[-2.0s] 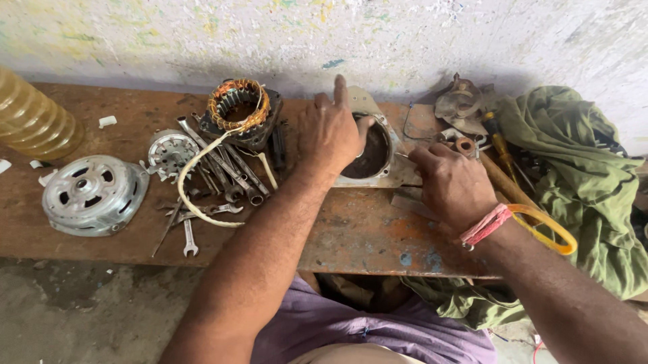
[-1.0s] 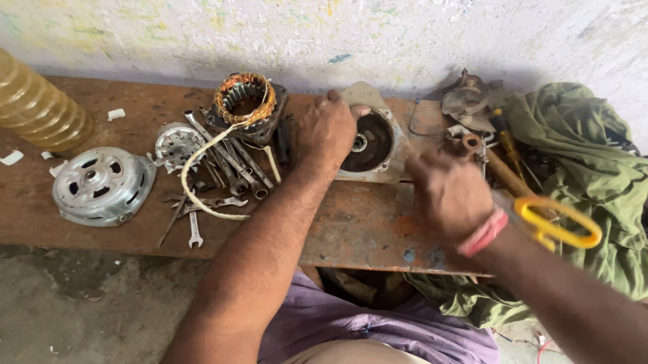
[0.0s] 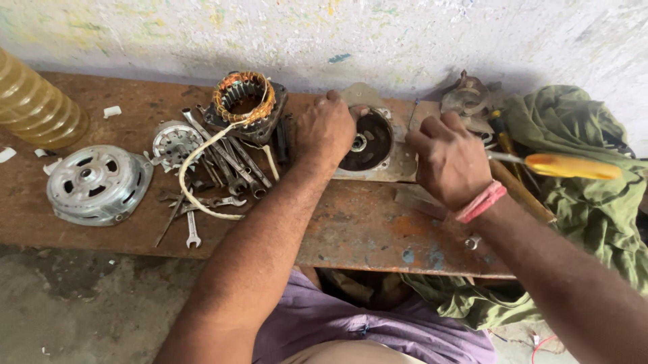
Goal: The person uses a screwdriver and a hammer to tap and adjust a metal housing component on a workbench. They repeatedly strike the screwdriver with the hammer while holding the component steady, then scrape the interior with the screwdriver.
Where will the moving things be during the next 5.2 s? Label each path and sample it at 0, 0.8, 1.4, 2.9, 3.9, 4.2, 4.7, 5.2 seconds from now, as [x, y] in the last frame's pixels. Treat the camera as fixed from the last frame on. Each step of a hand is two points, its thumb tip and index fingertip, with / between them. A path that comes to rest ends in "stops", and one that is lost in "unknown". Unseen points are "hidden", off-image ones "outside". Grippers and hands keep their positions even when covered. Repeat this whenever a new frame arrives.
yellow-handled scissors: [508, 158] [511, 147] [523, 175] [522, 156] [515, 156] [521, 167] [513, 157] [513, 158]
left hand: [364, 106]/[332, 100] [365, 106]/[339, 100] [372, 107]/[340, 99] [372, 111]/[348, 110] [373, 114]/[347, 111] [374, 114]/[347, 111] [378, 115]/[349, 112] [368, 115]/[349, 112]
right hand: [428, 170]/[411, 152] [429, 161]/[419, 158] [445, 173]/[421, 162] [442, 159]/[435, 164] [435, 154]/[424, 151] [413, 192]/[431, 168] [435, 170]/[426, 162] [434, 159]/[421, 152]

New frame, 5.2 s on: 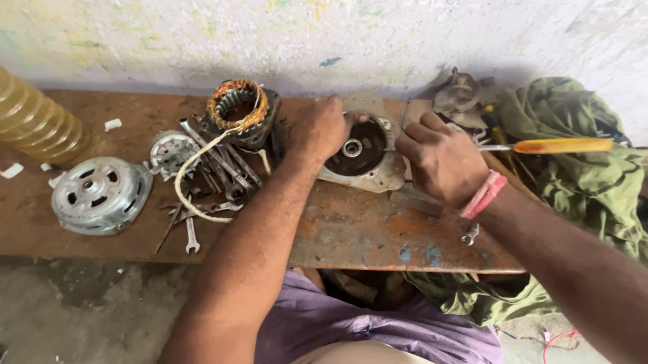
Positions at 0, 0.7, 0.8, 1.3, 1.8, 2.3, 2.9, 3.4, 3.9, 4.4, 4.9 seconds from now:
yellow-handled scissors: [500, 148] [499, 169] [494, 147] [499, 144] [495, 152] [499, 173] [502, 186] [499, 185] [499, 178] [501, 173] [500, 159]
right hand: [423, 153]/[409, 146] [424, 172]/[406, 166] [401, 161]/[401, 149] [416, 153]/[409, 150] [425, 157]/[404, 153] [423, 181]/[406, 152] [421, 195]/[414, 190] [419, 188]/[409, 185] [412, 180]/[404, 170] [435, 181]/[402, 149] [411, 180]/[408, 159]

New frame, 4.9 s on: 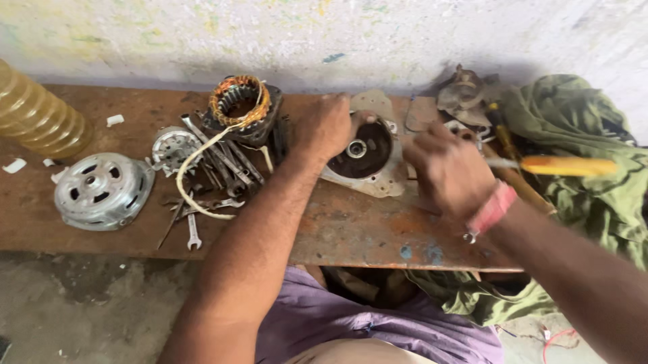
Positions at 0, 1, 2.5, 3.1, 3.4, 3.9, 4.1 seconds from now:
yellow-handled scissors: [506, 164] [526, 214] [524, 214] [521, 178] [496, 152] [495, 172] [497, 184]
left hand: [373, 121]/[348, 116] [363, 111]/[331, 94] [376, 103]/[353, 64] [384, 110]/[371, 100] stops
right hand: [416, 184]/[413, 163] [437, 221]/[431, 196] [442, 213]/[435, 196] [438, 152]/[432, 154] [415, 142]/[407, 132] [409, 159]/[409, 143] [422, 146]/[410, 143]

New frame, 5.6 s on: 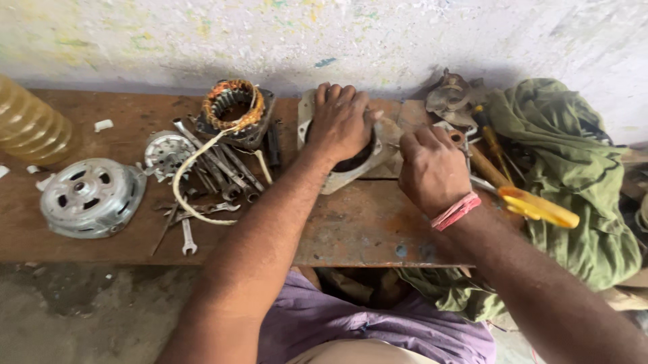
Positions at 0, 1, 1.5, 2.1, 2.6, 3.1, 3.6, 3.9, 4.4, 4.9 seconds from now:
yellow-handled scissors: [488, 188] [489, 168] [490, 168] [494, 189] [491, 180] [486, 162] [483, 158] [494, 176] [491, 157] [492, 164]
left hand: [377, 114]/[363, 108] [384, 124]/[372, 109] [384, 124]/[374, 113] [386, 126]/[371, 123] stops

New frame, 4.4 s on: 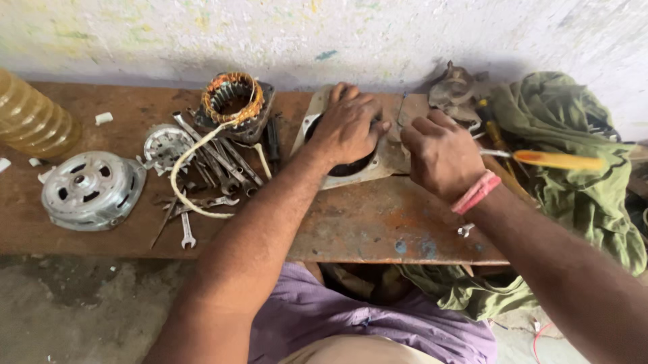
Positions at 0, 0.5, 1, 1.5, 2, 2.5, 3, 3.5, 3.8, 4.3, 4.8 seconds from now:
yellow-handled scissors: [498, 154] [499, 160] [496, 172] [498, 195] [494, 177] [491, 158] [517, 215] stops
left hand: [389, 125]/[379, 119] [388, 125]/[378, 116] [389, 123]/[378, 116] [383, 124]/[372, 121] [383, 124]/[373, 123] [385, 125]/[378, 117] [381, 120]/[376, 117] [352, 127]/[353, 111] [345, 122]/[346, 97] [353, 110]/[351, 113] [369, 117]/[361, 91]
right hand: [420, 157]/[413, 153] [419, 155]/[403, 144] [418, 152]/[403, 150] [415, 176]/[408, 169] [420, 161]/[405, 155] [409, 157]/[406, 153] [429, 213]/[423, 195] [435, 217]/[426, 202] [437, 215]/[429, 200] stops

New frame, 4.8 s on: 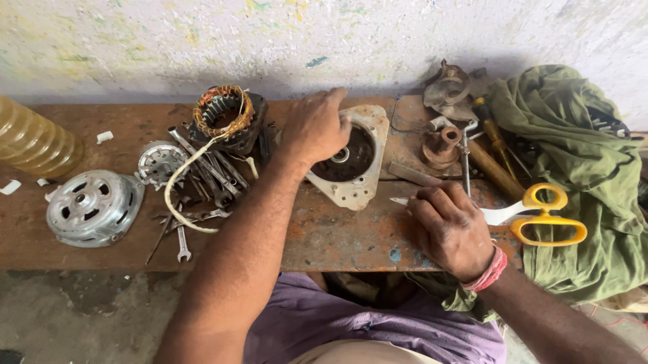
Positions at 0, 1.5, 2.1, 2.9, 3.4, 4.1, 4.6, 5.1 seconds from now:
yellow-handled scissors: [500, 215] [472, 166] [465, 214] [466, 202] [484, 203] [476, 206] [482, 191] [484, 172]
left hand: [353, 120]/[344, 94] [359, 114]/[346, 112] [359, 117]/[349, 122] [358, 115]/[347, 118] [335, 122]/[320, 90] [383, 137]/[361, 108] [375, 130]/[353, 104] [375, 132]/[351, 103]
right hand: [419, 218]/[412, 200] [389, 142]/[389, 146] [380, 200]/[375, 191] [382, 183]/[372, 170] [402, 175]/[403, 172] [399, 172]/[396, 168] [404, 174]/[392, 161] [405, 170]/[397, 162]

